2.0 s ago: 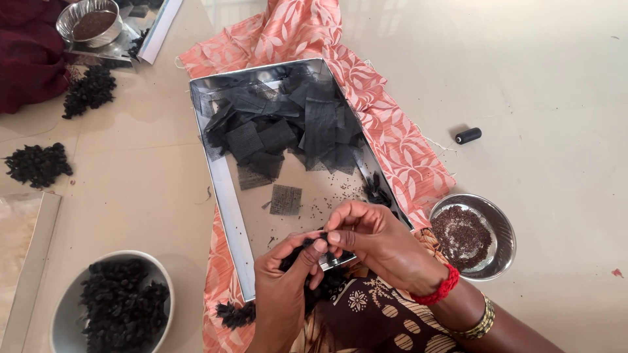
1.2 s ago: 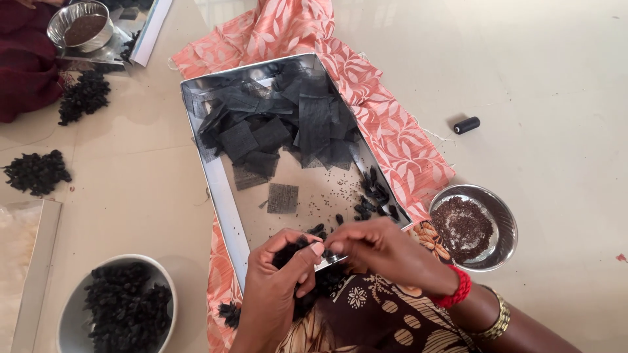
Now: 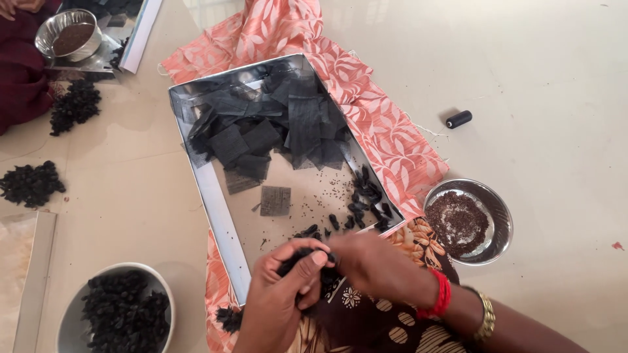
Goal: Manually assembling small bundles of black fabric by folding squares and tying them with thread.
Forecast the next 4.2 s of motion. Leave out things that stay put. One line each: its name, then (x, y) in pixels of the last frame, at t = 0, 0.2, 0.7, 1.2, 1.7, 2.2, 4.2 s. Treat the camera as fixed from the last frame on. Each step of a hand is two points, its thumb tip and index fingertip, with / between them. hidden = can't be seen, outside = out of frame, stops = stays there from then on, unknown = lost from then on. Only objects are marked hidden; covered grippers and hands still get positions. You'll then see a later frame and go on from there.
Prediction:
bunch of black fabric bundles: (297, 260) (296, 258) (300, 257) (282, 258) (294, 267) (291, 264) hidden
left hand: (316, 255)/(323, 252) (313, 249)/(319, 249) (316, 250)/(320, 247) (298, 250)/(304, 246) (319, 260)/(327, 256) (316, 258)/(321, 253) unknown
right hand: (338, 269)/(322, 267) (354, 224)/(337, 222) (338, 231)/(322, 227) (369, 250)/(342, 247) (379, 240)/(354, 213) (356, 224)/(345, 202) (546, 186)/(535, 177)

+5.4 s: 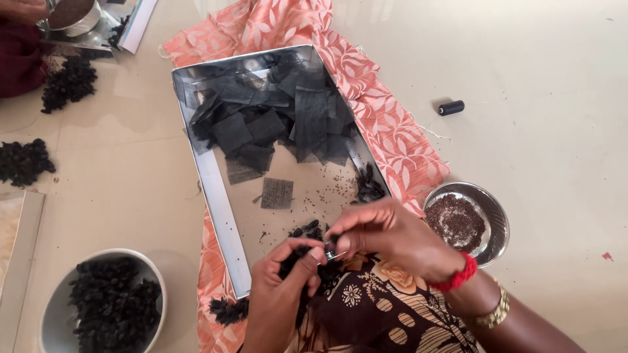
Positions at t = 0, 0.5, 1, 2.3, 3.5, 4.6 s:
left hand: (320, 252)/(325, 251) (319, 251)/(321, 245) (313, 256)/(310, 250) (317, 257)/(319, 255) (321, 251)/(322, 247) (314, 253)/(320, 250)
right hand: (343, 238)/(332, 236) (337, 260)/(327, 246) (335, 266)/(319, 248) (352, 236)/(337, 231) (369, 235)/(355, 235) (359, 290)/(342, 276)

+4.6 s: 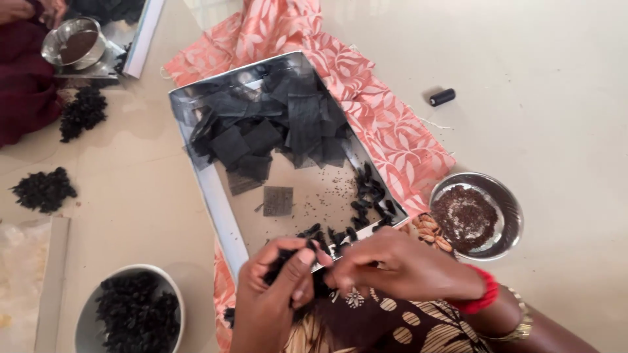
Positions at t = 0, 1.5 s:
bunch of black fabric bundles: (284, 263) (265, 266)
left hand: (305, 253)/(312, 250) (278, 259)/(282, 254)
right hand: (351, 286)/(333, 274) (354, 239)/(348, 250)

